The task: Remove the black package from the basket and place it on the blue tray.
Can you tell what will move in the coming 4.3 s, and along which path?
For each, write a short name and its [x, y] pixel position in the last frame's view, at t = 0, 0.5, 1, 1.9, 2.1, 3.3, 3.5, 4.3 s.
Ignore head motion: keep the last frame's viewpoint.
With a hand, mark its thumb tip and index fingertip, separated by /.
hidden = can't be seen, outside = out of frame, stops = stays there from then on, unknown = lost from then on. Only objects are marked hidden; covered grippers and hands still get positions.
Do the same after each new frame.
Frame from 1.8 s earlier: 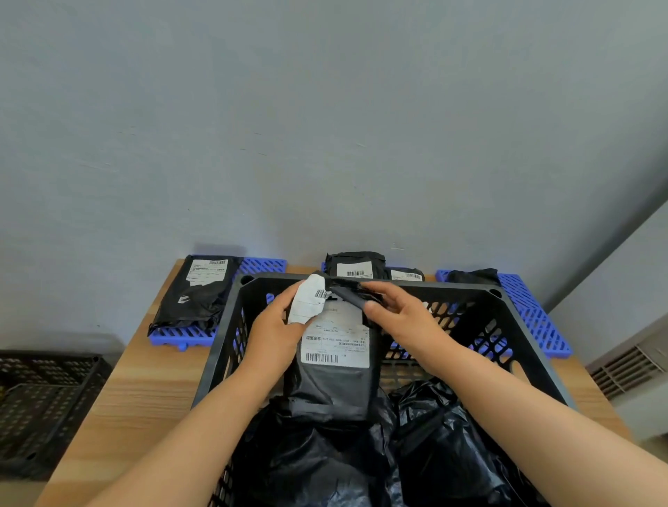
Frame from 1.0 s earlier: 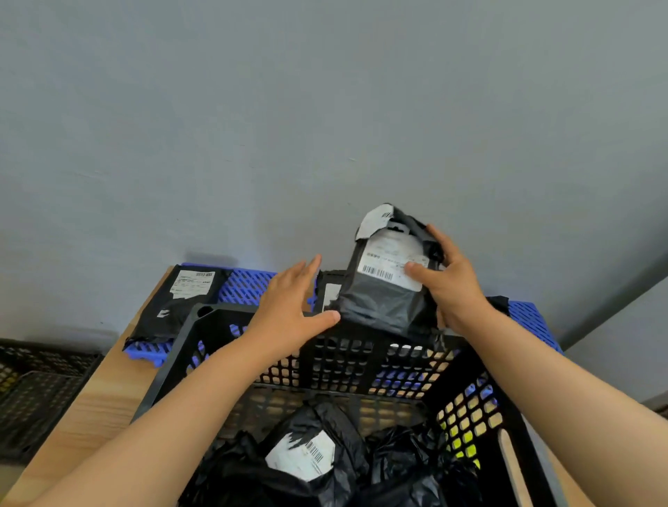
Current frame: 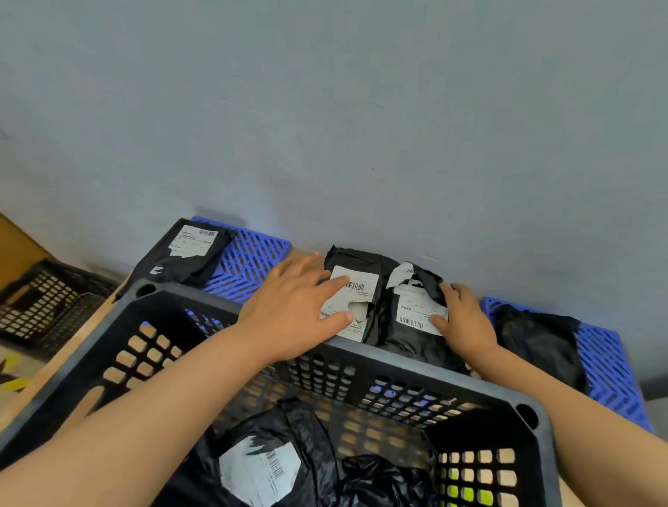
black package with peeling white label: [420, 316] [422, 315] [425, 313] [421, 302] stops
black package with large scuffed label: [271, 463] [271, 463] [271, 463] [265, 462] [263, 463] [216, 443] [214, 458] outside
left hand: [351, 310]/[348, 269] [351, 310]/[347, 278] [336, 329]/[338, 301] [173, 393]/[189, 356] [182, 407]/[199, 366] [184, 460]/[196, 374] [181, 469]/[188, 414] outside
right hand: [433, 316]/[443, 284] [435, 308]/[430, 287] [428, 286]/[410, 278] [291, 455]/[316, 406] [286, 449]/[288, 452] [283, 361]/[272, 374] [281, 354]/[270, 369] [212, 236]/[194, 240]

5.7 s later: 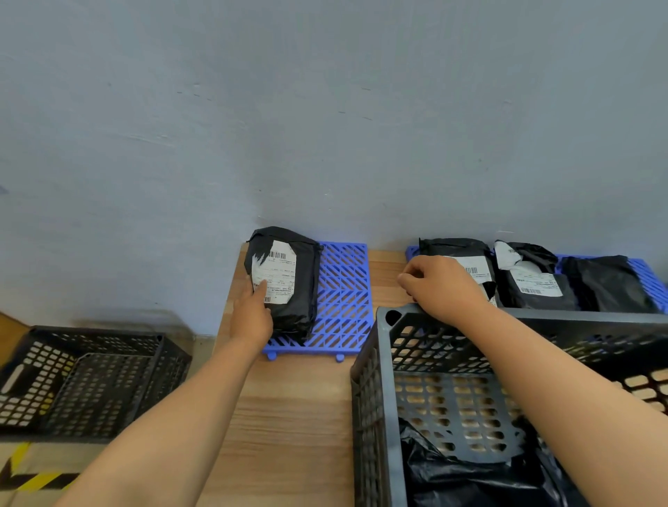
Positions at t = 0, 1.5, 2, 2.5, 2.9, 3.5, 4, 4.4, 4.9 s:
black package with large scuffed label: [284, 276] [275, 265] stops
plain smooth black package: [470, 483] [471, 467] [523, 389] [573, 318] [514, 324] [611, 289] outside outside outside
left hand: [261, 309]/[259, 272] [471, 425]/[485, 384] [508, 411]/[476, 332] [543, 388]/[623, 346] [506, 372]/[574, 375] [666, 326]/[613, 274] outside outside outside
right hand: [403, 274]/[404, 283] [501, 424]/[520, 440] [590, 363]/[599, 381] outside/[662, 303] [595, 348]/[538, 339] outside outside outside outside

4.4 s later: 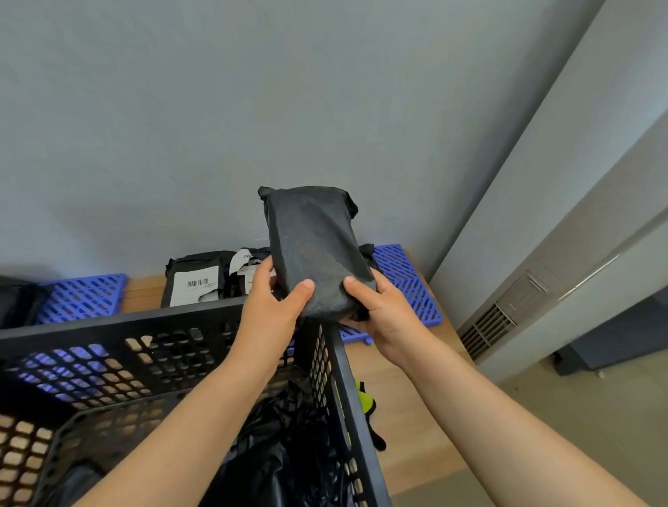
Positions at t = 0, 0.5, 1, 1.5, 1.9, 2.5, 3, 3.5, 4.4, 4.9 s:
plain smooth black package: [316, 251] [402, 262] [412, 269] [403, 276] [414, 272] [404, 270] stops
torn black package showing green contents: [256, 476] [256, 476] [256, 476] [256, 476] [256, 476] [256, 476] outside outside [190, 410] [162, 421]
left hand: [309, 277]/[285, 247] [366, 265]/[352, 245] [349, 300]/[339, 294] [342, 304]/[334, 294] [354, 274]/[347, 261] [226, 359]/[192, 312] [146, 433]/[124, 386] [182, 436]/[158, 385] [150, 420]/[135, 396] [94, 411]/[95, 406]
right hand: [343, 280]/[345, 267] [427, 277]/[425, 270] [431, 276]/[432, 269] [426, 286]/[428, 278] [433, 271]/[428, 258] [322, 300]/[306, 292] [235, 491]/[260, 454] [211, 483]/[226, 437] [241, 325]/[233, 365] [164, 456]/[172, 418]

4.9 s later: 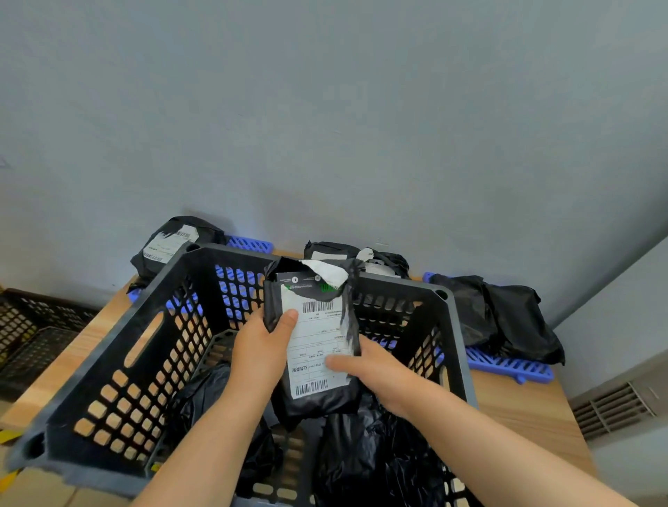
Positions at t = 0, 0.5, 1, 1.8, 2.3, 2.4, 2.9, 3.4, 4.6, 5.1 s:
torn black package showing green contents: [315, 340] [339, 262] [392, 235] [381, 265] stops
wrinkled black package with label scraps: [353, 455] [353, 455] [353, 455] [353, 455] [353, 455] [353, 455] [353, 455] [348, 442] [333, 308] [301, 316]
left hand: [292, 308]/[292, 306] [289, 302]/[266, 285] [301, 305]/[286, 281] [292, 319]/[286, 304] [295, 323]/[289, 311] [295, 324]/[289, 313] [296, 327]/[291, 317] [298, 333]/[289, 316] [334, 323]/[337, 330] [369, 378]/[359, 359]
right hand: [320, 360]/[321, 341] [352, 278]/[354, 269] [397, 239]/[394, 246] [390, 280]/[390, 257] [397, 257]/[387, 252] [393, 244]/[383, 241] [355, 366]/[362, 363] [360, 370]/[361, 365] [330, 276]/[322, 302] [333, 315]/[331, 307]

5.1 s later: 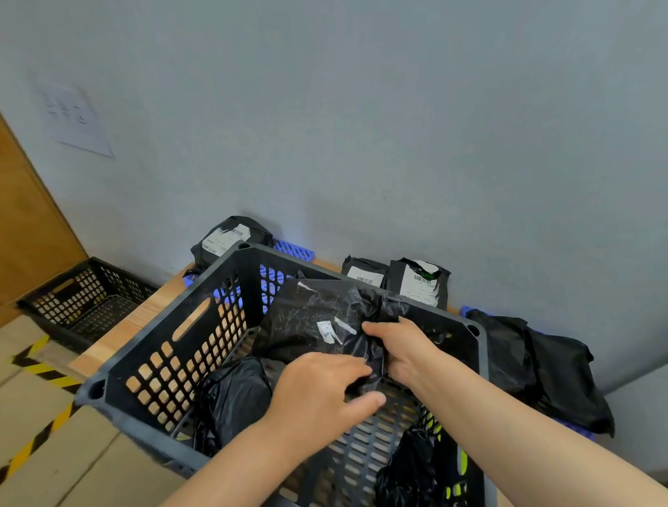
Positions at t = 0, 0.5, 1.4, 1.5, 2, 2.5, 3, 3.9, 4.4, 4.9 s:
wrinkled black package with label scraps: [329, 326] [347, 323] [486, 229] [501, 241] [519, 328] [500, 337] [504, 341] [507, 335] stops
black package with half-torn label: [409, 470] [409, 470] [409, 470] [409, 470] [409, 470] [409, 470] [409, 470] [409, 470] outside [375, 414]
left hand: [382, 397]/[376, 377] [344, 353]/[339, 283] [477, 261]/[469, 254] [502, 264]/[498, 260] [492, 316]/[479, 304] [487, 314]/[484, 311] [486, 314]/[484, 314] [389, 316]/[404, 315] [326, 339]/[337, 339] [341, 394]/[350, 357]
right hand: [359, 330]/[358, 323] [374, 318]/[372, 314] [507, 298]/[507, 290] [518, 301]/[522, 289] [545, 346]/[541, 350] [526, 359]/[544, 361] [519, 369]/[512, 347] [419, 351]/[402, 345] outside/[428, 478] [382, 373]/[388, 382]

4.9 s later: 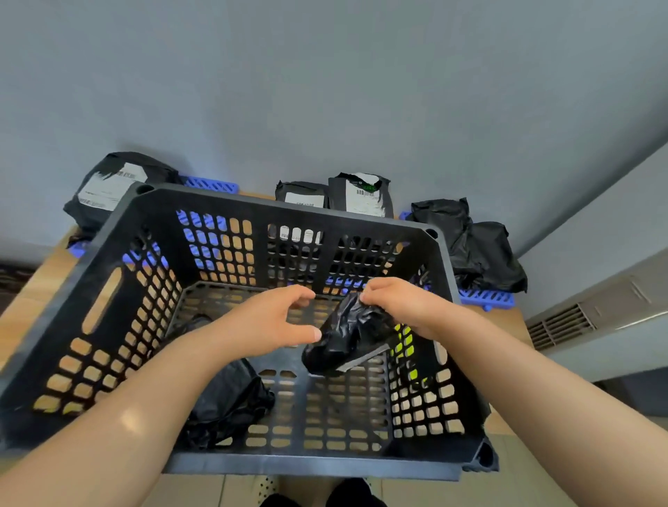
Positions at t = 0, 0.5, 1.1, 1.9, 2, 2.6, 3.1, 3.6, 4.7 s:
black package with half-torn label: [350, 335] [327, 316] [305, 328] [298, 319] [301, 316] [249, 218] [16, 74] [148, 161] [143, 166]
left hand: [322, 331]/[320, 290] [311, 288]/[304, 281] [290, 253]/[292, 262] [245, 240]/[228, 238] [243, 242]/[224, 237] [244, 275]/[205, 243] [22, 140]/outside [138, 194]/[133, 157] [143, 230]/[146, 230]
right hand: [357, 297]/[365, 305] [380, 248]/[352, 268] [318, 340]/[315, 319] [320, 318]/[318, 309] [320, 315]/[318, 305] [272, 236]/[268, 235] [193, 149]/[185, 139] [184, 165]/[202, 189] [190, 163]/[199, 183]

